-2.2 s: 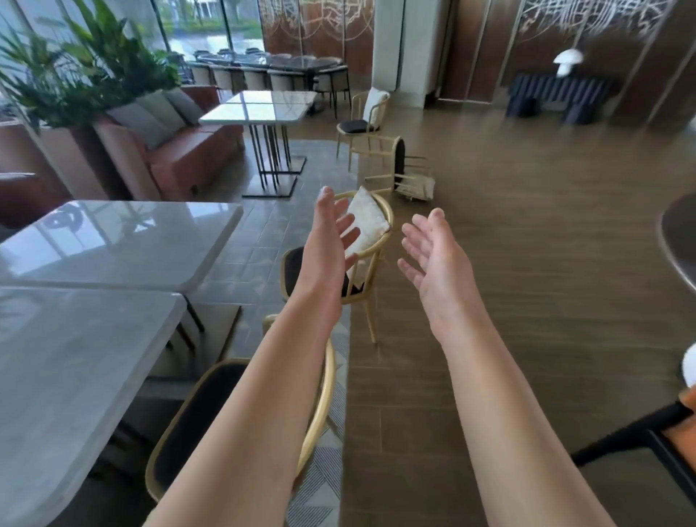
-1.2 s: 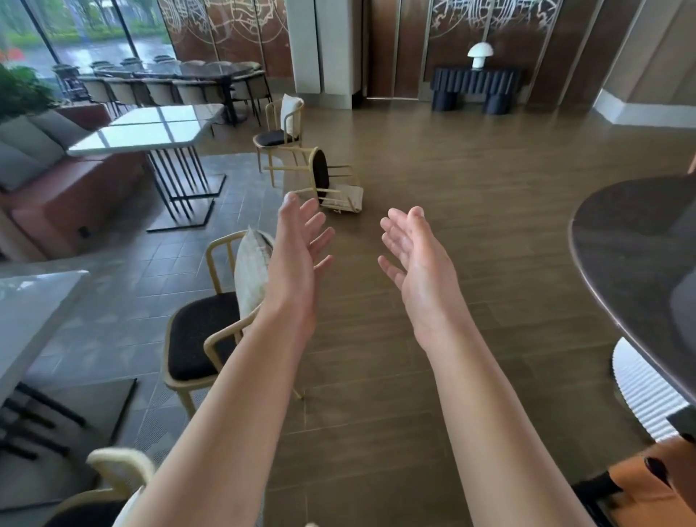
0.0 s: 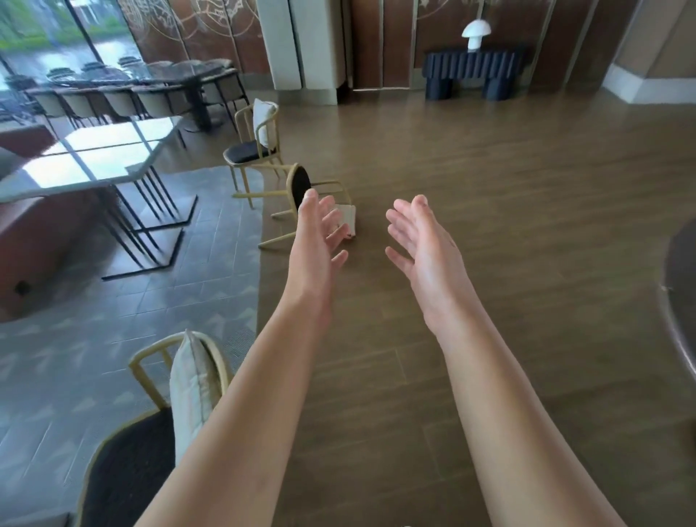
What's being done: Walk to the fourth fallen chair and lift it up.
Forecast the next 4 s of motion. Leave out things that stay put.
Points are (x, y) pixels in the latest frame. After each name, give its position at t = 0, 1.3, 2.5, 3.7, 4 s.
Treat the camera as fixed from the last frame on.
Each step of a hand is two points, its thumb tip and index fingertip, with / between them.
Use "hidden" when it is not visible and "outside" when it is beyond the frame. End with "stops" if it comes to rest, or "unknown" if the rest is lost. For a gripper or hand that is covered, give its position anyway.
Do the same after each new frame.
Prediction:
left hand: (311, 192)/(337, 195) (365, 81)/(373, 88) (358, 52)/(363, 56) (348, 51)/(347, 56) (344, 48)/(343, 53)
right hand: (417, 198)/(397, 201) (407, 83)/(402, 92) (386, 55)/(382, 62) (360, 53)/(355, 60) (357, 49)/(351, 56)

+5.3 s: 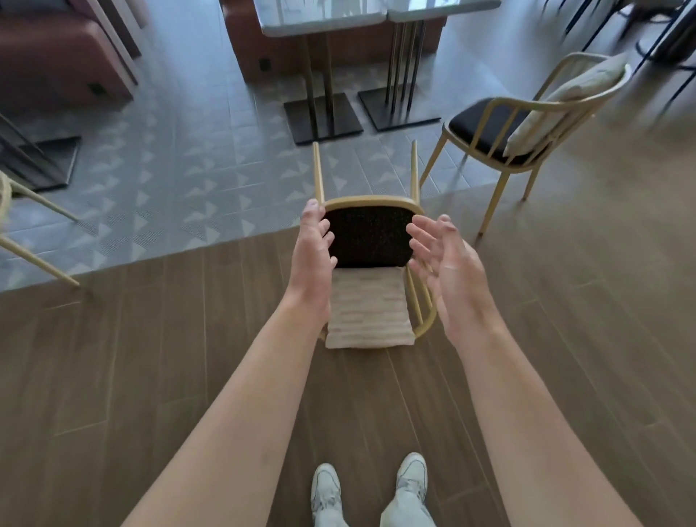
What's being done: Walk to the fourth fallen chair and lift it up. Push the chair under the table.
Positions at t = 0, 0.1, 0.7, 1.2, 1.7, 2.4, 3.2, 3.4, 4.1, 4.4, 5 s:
left hand: (312, 202)/(321, 205) (307, 214)/(318, 215) (349, 319)/(352, 315) (355, 338)/(358, 338) (355, 345)/(360, 345) (358, 350)/(355, 345) (352, 351)/(354, 345) (353, 348)/(355, 343) (360, 349)/(361, 346) (362, 333)/(363, 331) (366, 278)/(365, 279)
right hand: (440, 218)/(413, 215) (420, 228)/(394, 224) (387, 326)/(377, 321) (377, 336)/(373, 333) (377, 344)/(374, 345) (374, 345)/(381, 341) (376, 347)/(379, 344) (377, 346)/(378, 342) (381, 352)/(387, 346) (387, 339)/(392, 332) (398, 281)/(402, 276)

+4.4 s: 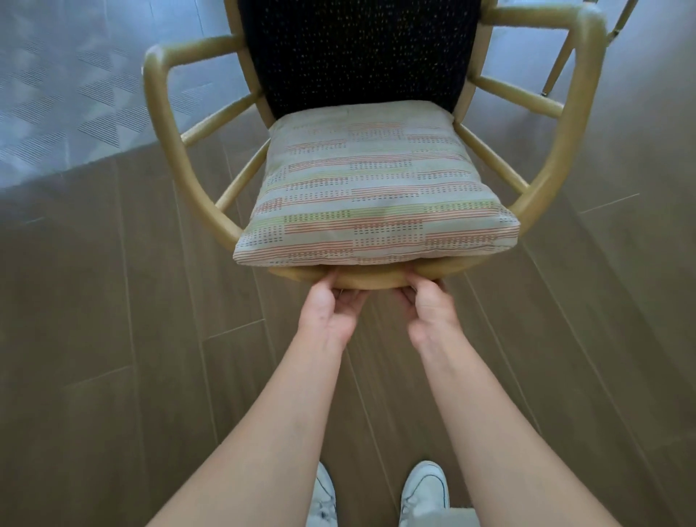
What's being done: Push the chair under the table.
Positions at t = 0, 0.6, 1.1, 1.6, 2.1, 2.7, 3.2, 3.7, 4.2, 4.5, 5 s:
wooden armchair with black seat and cushion: (363, 111) (363, 111) (363, 111) (363, 111) (363, 111) (363, 111) (363, 111) (363, 111) (363, 111) (363, 111) outside
left hand: (345, 264)/(349, 260) (337, 122)/(338, 134) outside outside outside outside outside outside outside outside outside
right hand: (398, 273)/(408, 259) (421, 123)/(432, 116) outside outside outside outside outside outside outside outside outside

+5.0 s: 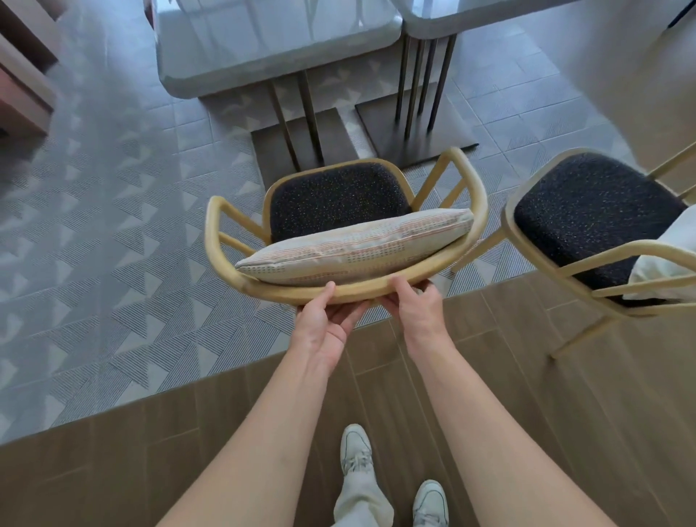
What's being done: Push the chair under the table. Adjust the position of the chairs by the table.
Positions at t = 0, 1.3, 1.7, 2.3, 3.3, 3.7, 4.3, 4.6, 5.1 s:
wooden armchair with black seat and cushion: (344, 230) (370, 238) stops

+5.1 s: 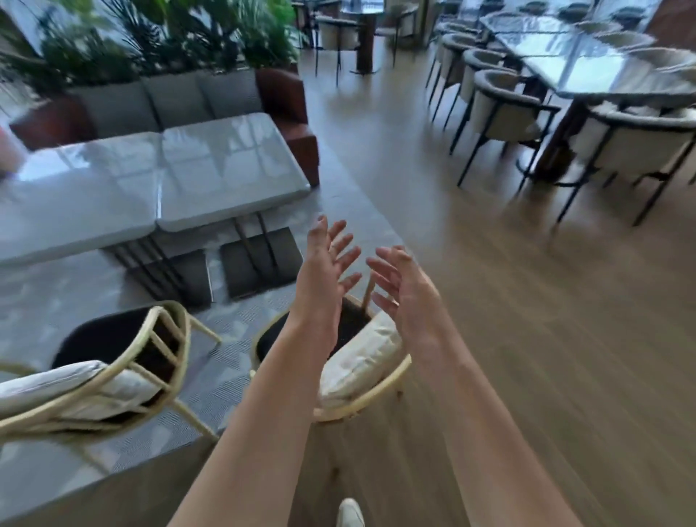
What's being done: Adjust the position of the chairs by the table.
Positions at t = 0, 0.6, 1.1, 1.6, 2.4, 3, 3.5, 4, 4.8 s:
wooden armchair with black seat and cushion: (343, 353) (343, 353) (343, 353) (343, 353) (343, 353) (339, 344) (321, 335) (282, 309) (268, 298)
left hand: (319, 217)/(349, 217) (293, 198)/(308, 203) (338, 239)/(343, 244) (343, 334)/(356, 333) (367, 376)/(378, 379) (378, 377)/(375, 381) (343, 367)/(340, 375) (268, 334)/(269, 340) (239, 315)/(237, 322)
right hand: (389, 246)/(374, 248) (371, 202)/(358, 211) (385, 224)/(369, 236) (385, 293)/(376, 307) (410, 347)/(413, 350) (400, 345)/(402, 350) (372, 345)/(375, 349) (302, 318)/(304, 321) (275, 305)/(285, 313)

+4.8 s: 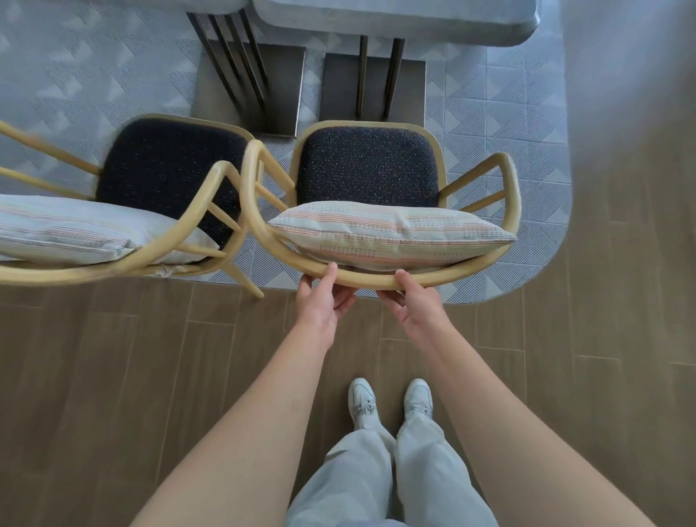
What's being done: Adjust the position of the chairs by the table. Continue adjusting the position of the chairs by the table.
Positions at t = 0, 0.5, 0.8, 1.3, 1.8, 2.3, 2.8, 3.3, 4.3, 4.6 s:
wooden armchair with black seat and cushion: (372, 204) (375, 203) (377, 205) (377, 214) (383, 214) stops
left hand: (334, 263)/(326, 263) (330, 271)/(330, 271) (335, 278)/(335, 277) (333, 286)/(339, 288) (296, 248)/(305, 243) (30, 270)/(133, 238) outside outside outside outside
right hand: (394, 271)/(398, 279) (420, 274)/(422, 277) (422, 281)/(423, 283) (422, 292)/(424, 296) (423, 264)/(422, 255) (255, 231)/(251, 215) outside outside outside outside/(7, 272)

